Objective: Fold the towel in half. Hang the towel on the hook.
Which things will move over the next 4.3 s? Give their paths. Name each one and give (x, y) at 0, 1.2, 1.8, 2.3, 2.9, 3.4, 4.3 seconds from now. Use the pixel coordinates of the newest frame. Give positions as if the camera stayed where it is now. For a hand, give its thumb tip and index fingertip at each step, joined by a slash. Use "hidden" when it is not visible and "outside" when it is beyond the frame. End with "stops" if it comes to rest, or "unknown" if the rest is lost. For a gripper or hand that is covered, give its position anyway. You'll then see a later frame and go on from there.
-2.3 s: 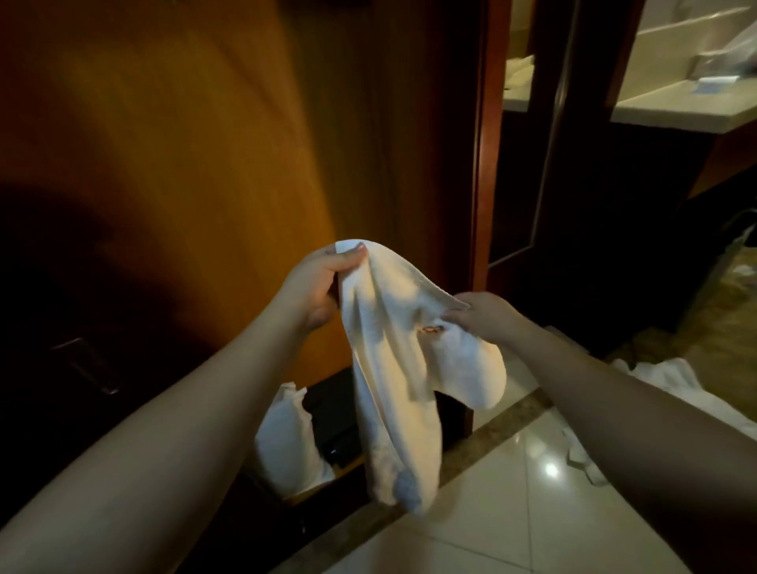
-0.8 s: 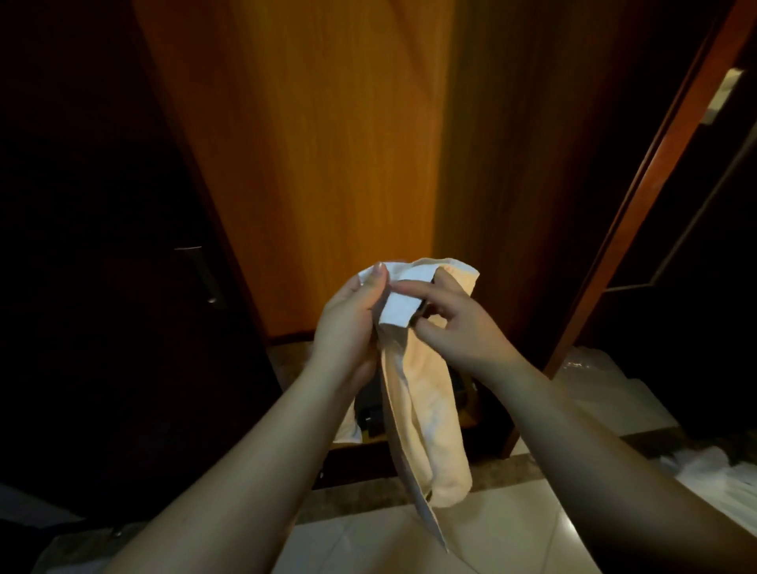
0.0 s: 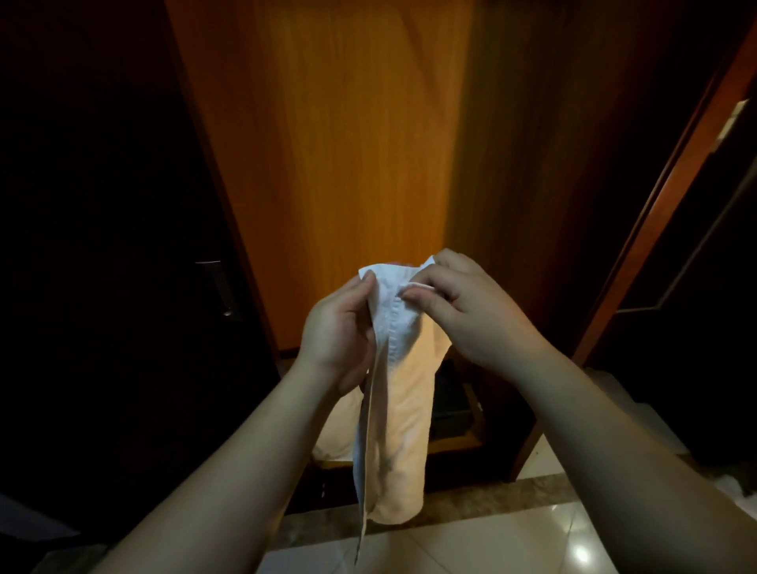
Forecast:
white hand towel with red flower logo: (396, 391) (397, 420) (377, 388) (395, 349) (434, 358) (432, 354) (406, 393)
left hand: (371, 274)/(404, 273) (404, 308)/(424, 306) (327, 296)/(346, 292) (325, 289)/(344, 278) (346, 251)/(365, 244) (364, 255)/(385, 243) (350, 301)/(363, 302)
right hand: (401, 288)/(397, 295) (397, 285)/(408, 308) (451, 324)/(454, 318) (474, 277)/(477, 258) (533, 218)/(522, 229) (535, 226)/(519, 233) (469, 282)/(444, 285)

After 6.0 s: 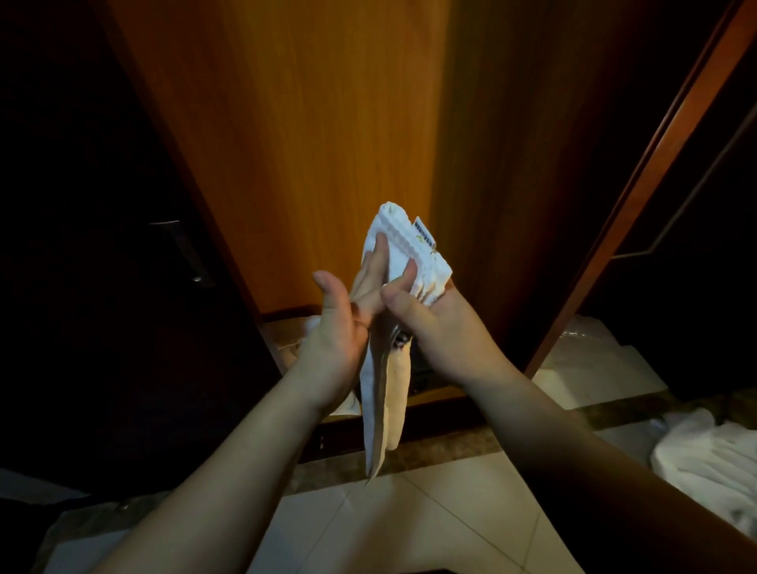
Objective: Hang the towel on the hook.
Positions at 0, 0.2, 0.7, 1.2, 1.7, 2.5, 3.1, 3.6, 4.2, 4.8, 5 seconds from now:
white hand towel with red flower logo: hidden (389, 324) (420, 321) (394, 285) (361, 285) (384, 303) (408, 298) (401, 132) outside outside outside

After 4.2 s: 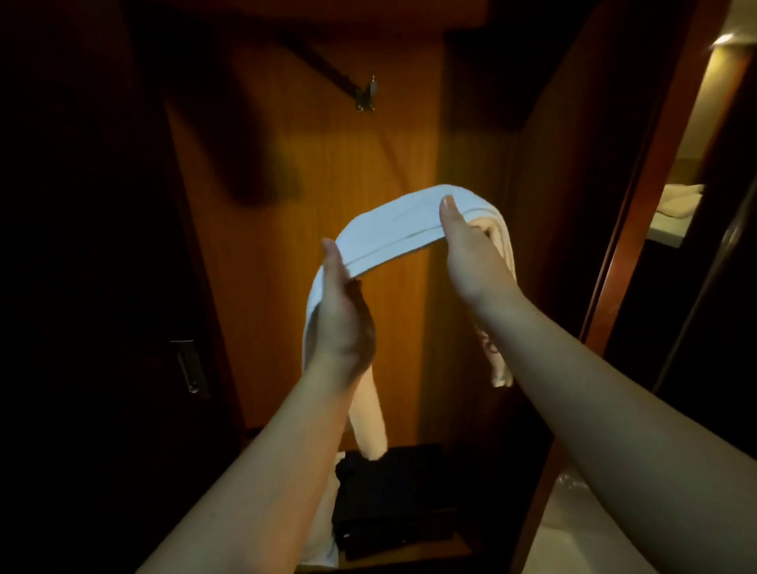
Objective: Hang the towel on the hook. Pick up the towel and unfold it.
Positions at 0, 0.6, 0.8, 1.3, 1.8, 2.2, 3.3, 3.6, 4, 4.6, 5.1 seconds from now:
white hand towel with red flower logo: (396, 231) (396, 139) (382, 97) (368, 35) (370, 70) (367, 81) (373, 155) (356, 151) (354, 159) hidden hidden
left hand: (334, 235)/(364, 229) (342, 114)/(340, 151) (328, 76)/(330, 111) (325, 6)/(338, 44) (336, 37)/(345, 69) (333, 52)/(339, 79) (354, 121)/(374, 142) (347, 158)/(361, 178) (365, 294)/(356, 285) (506, 504)/(494, 477) outside
right hand: (445, 199)/(428, 244) (459, 120)/(439, 154) (443, 76)/(427, 123) (411, 1)/(414, 41) (404, 43)/(397, 73) (399, 56)/(392, 85) (390, 121)/(373, 136) (402, 153)/(388, 172) (404, 308)/(419, 302) outside/(583, 564) outside

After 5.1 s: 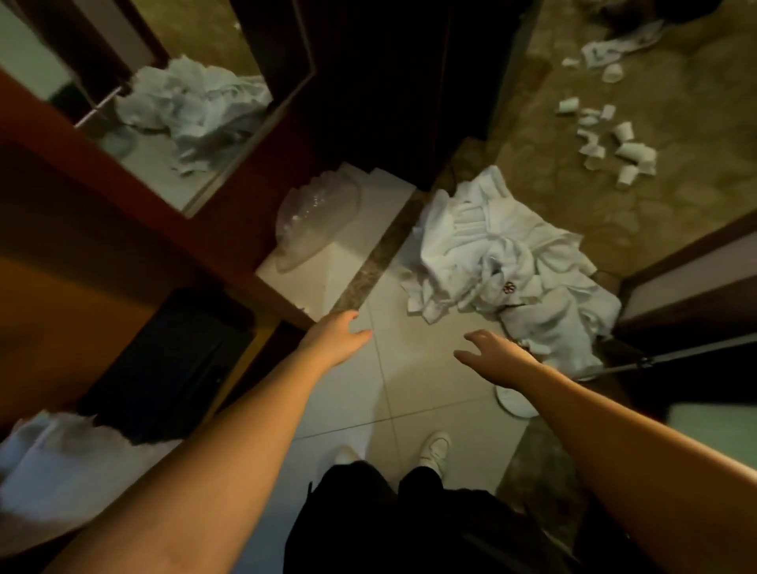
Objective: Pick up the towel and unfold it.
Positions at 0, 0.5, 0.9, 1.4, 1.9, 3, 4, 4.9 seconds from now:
white hand towel with red flower logo: (506, 272) (506, 272) (506, 272) (511, 263) (515, 259) (518, 164) (312, 291) outside
left hand: (372, 327)/(355, 310) (451, 266)/(441, 266) (484, 252)/(477, 255) (506, 275)/(506, 278) (521, 252)/(524, 251) (512, 135)/(517, 138) (254, 293)/(250, 286) outside
right hand: (454, 350)/(466, 333) (518, 288)/(526, 289) (522, 272)/(521, 282) (506, 288)/(513, 290) (512, 272)/(514, 277) (536, 105)/(529, 118) (329, 95)/(318, 120) outside

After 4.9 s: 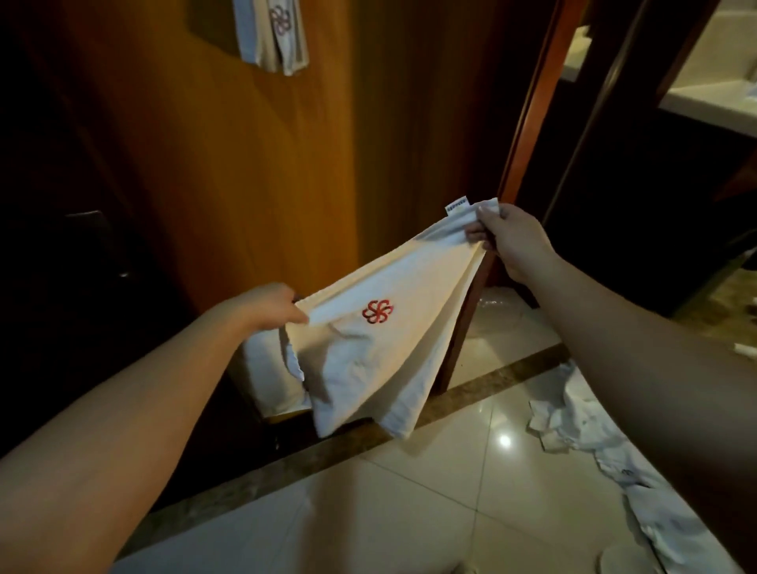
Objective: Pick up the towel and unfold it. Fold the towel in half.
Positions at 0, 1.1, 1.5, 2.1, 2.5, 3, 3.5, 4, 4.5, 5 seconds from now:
white hand towel with red flower logo: (384, 331) (360, 307) (346, 317) (353, 333) (353, 329) (333, 316) (335, 306) (326, 303) (337, 305) (329, 303)
left hand: (306, 319)/(293, 316) (222, 194)/(223, 206) (303, 191)/(311, 191) (252, 140)/(343, 159) (269, 112)/(357, 140) (310, 134)/(364, 126) (324, 171)/(313, 105) (330, 144)/(320, 102) (327, 134)/(320, 120) (307, 101)/(307, 90)
right hand: (481, 209)/(470, 217) (493, 179)/(488, 187) (397, 199)/(376, 196) (339, 205)/(336, 182) (327, 220)/(345, 157) (327, 186)/(320, 152) (341, 157)/(312, 138) (339, 121)/(317, 133) (342, 123)/(310, 121) (324, 123)/(291, 113)

